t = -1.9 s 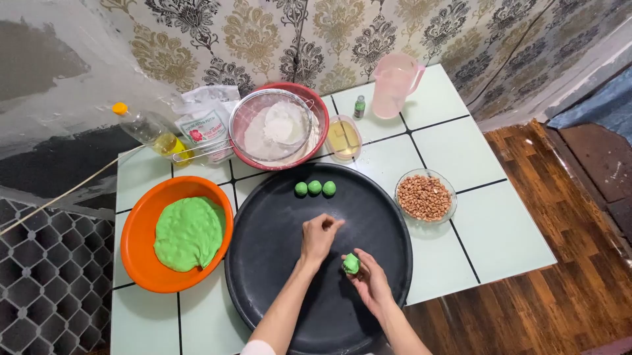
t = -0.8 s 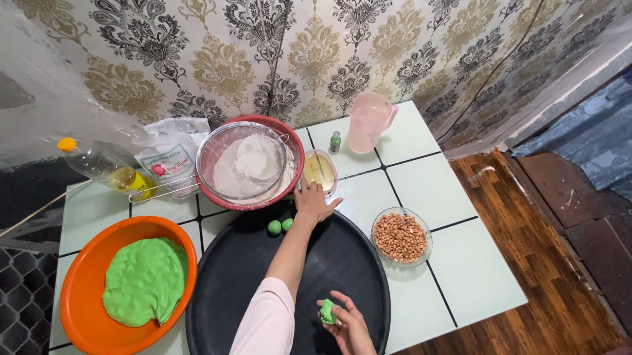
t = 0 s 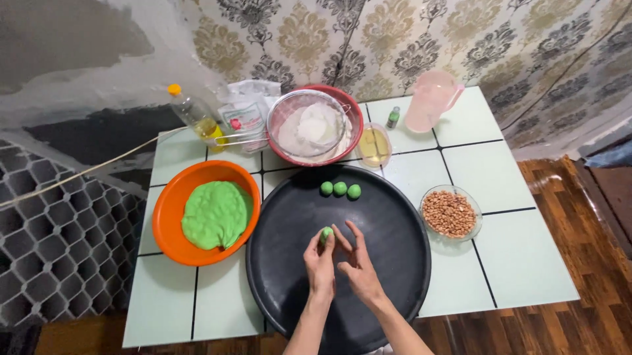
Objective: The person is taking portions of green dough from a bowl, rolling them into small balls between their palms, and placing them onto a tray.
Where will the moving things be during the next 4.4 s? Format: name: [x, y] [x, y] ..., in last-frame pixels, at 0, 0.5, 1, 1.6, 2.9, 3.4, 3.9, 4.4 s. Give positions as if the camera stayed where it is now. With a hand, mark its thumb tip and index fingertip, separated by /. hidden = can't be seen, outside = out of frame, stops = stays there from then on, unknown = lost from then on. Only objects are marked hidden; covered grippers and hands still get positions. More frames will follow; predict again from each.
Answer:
small piece of green dough: [326, 235] [320, 257] [319, 249] [319, 245] [328, 244] [302, 247] [303, 249] [308, 253]
left hand: [330, 235]/[326, 227] [316, 253]/[314, 235] [320, 240]/[327, 240] [317, 240]/[324, 244] [306, 241]/[307, 251] [311, 242]/[312, 231] [302, 241]/[310, 237] [310, 249]/[316, 239]
right hand: [333, 261]/[343, 222] [347, 250]/[347, 233] [349, 247]/[349, 232] [346, 248]/[346, 231] [326, 256]/[336, 225] [323, 256]/[329, 226] [336, 250]/[335, 232] [340, 248]/[341, 232]

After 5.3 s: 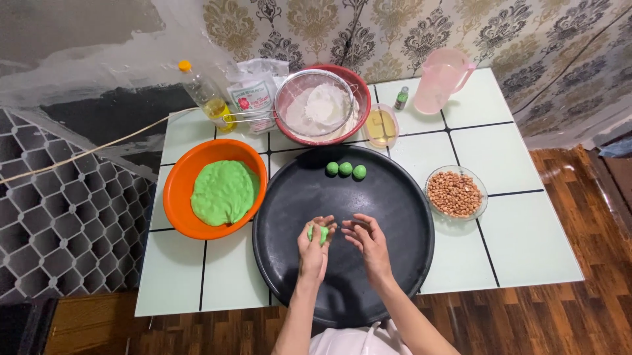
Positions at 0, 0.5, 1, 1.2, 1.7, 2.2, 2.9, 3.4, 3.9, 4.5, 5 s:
small piece of green dough: [319, 234] [324, 237] [348, 231] [322, 236] [313, 242] [325, 240] [344, 221] [338, 221] [325, 212] [328, 220] [325, 219]
left hand: [316, 224]/[323, 219] [322, 225]/[313, 213] [290, 224]/[322, 208] [326, 221]/[324, 204] [298, 218]/[314, 234] [305, 219]/[314, 203] [327, 225]/[349, 224] [344, 226]/[333, 204] [329, 212]/[335, 202] [332, 216]/[333, 206] [322, 212]/[330, 203]
right hand: [357, 226]/[353, 216] [333, 246]/[332, 223] [342, 235]/[340, 221] [326, 251]/[330, 216] [367, 225]/[358, 208] [329, 248]/[335, 219] [342, 231]/[339, 203] [336, 228]/[343, 194] [350, 222]/[356, 198] [352, 222]/[353, 203] [351, 225]/[352, 207]

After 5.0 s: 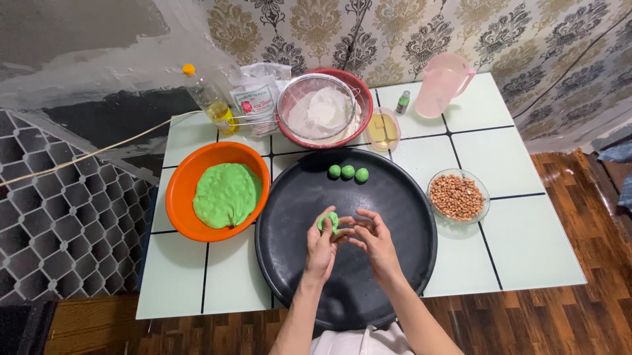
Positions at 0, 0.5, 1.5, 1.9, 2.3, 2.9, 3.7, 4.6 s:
small piece of green dough: [329, 222] [330, 226] [359, 223] [343, 231] [319, 222] [344, 250] [346, 256] [338, 234]
left hand: [326, 216]/[334, 206] [320, 219]/[331, 217] [339, 231]/[333, 214] [356, 237]/[349, 214] [313, 213]/[322, 209] [315, 226]/[336, 201] [320, 230]/[332, 195] [336, 227]/[340, 218]
right hand: [356, 228]/[357, 210] [357, 230]/[357, 214] [358, 224]/[363, 202] [370, 223]/[359, 211] [369, 224]/[366, 213] [349, 216]/[353, 189] [372, 225]/[377, 190] [357, 228]/[355, 213]

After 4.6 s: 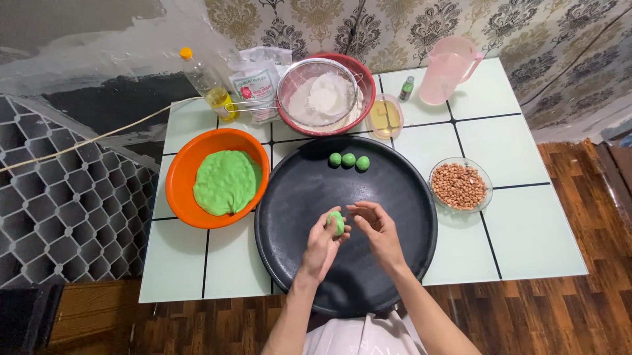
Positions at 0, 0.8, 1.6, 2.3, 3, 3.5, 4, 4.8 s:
small piece of green dough: [336, 224] [346, 229] [349, 225] [346, 234] [349, 229] [346, 228] [349, 227] [346, 234]
left hand: [334, 216]/[338, 207] [337, 222]/[352, 209] [350, 225]/[340, 215] [349, 227]/[344, 220] [336, 221]/[335, 215] [339, 222]/[338, 219] [343, 230]/[338, 224] [326, 220]/[332, 223]
right hand: [354, 218]/[353, 202] [350, 224]/[354, 201] [356, 227]/[364, 203] [354, 237]/[354, 208] [353, 229]/[359, 204] [343, 233]/[354, 205] [358, 226]/[364, 204] [354, 239]/[359, 212]

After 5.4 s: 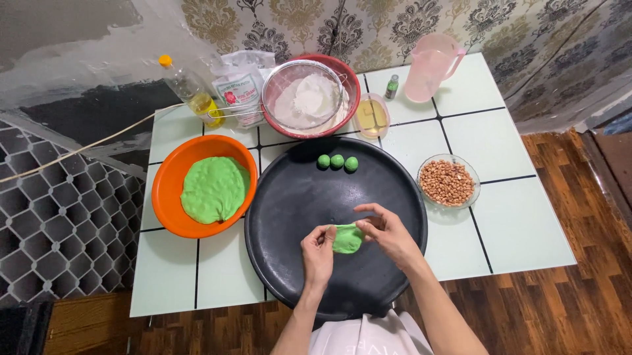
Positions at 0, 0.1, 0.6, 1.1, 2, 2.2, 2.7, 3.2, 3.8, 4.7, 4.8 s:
small piece of green dough: [346, 238] [346, 236] [342, 232] [331, 227] [331, 233] [331, 231] [334, 229] [343, 233] [342, 230] [335, 232] [335, 231]
left hand: [332, 225]/[337, 228] [330, 223]/[339, 228] [339, 231]/[335, 225] [323, 226]/[336, 219] [320, 224]/[325, 218] [325, 224]/[326, 217] [344, 235]/[339, 221] [344, 232]/[352, 227] [335, 228]/[346, 231] [327, 228]/[333, 225] [324, 224]/[338, 231]
right hand: [357, 225]/[353, 210] [347, 240]/[349, 213] [350, 227]/[364, 203] [336, 248]/[333, 227] [338, 240]/[349, 221] [340, 242]/[344, 218] [340, 225]/[347, 214] [341, 224]/[345, 210] [348, 228]/[353, 210] [344, 230]/[345, 215] [346, 233]/[343, 215]

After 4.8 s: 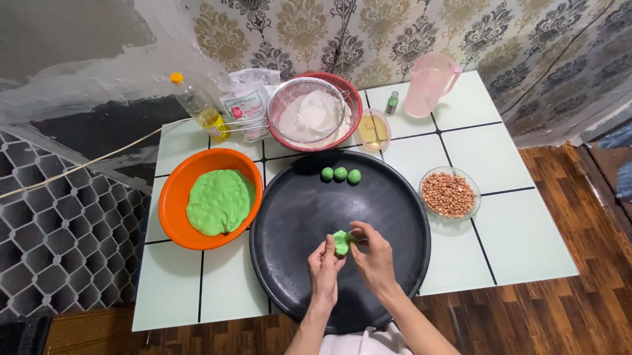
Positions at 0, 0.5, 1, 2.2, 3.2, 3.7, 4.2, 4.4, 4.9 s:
small piece of green dough: [342, 243] [327, 238] [320, 243] [355, 235] [343, 239] [311, 232] [326, 235] [324, 232] [330, 240]
left hand: [330, 236]/[344, 243] [329, 238]/[340, 236] [319, 231]/[329, 239] [296, 233]/[340, 215] [321, 228]/[332, 236] [314, 227]/[318, 223] [330, 231]/[332, 220] [328, 229]/[330, 220] [330, 230]/[326, 213]

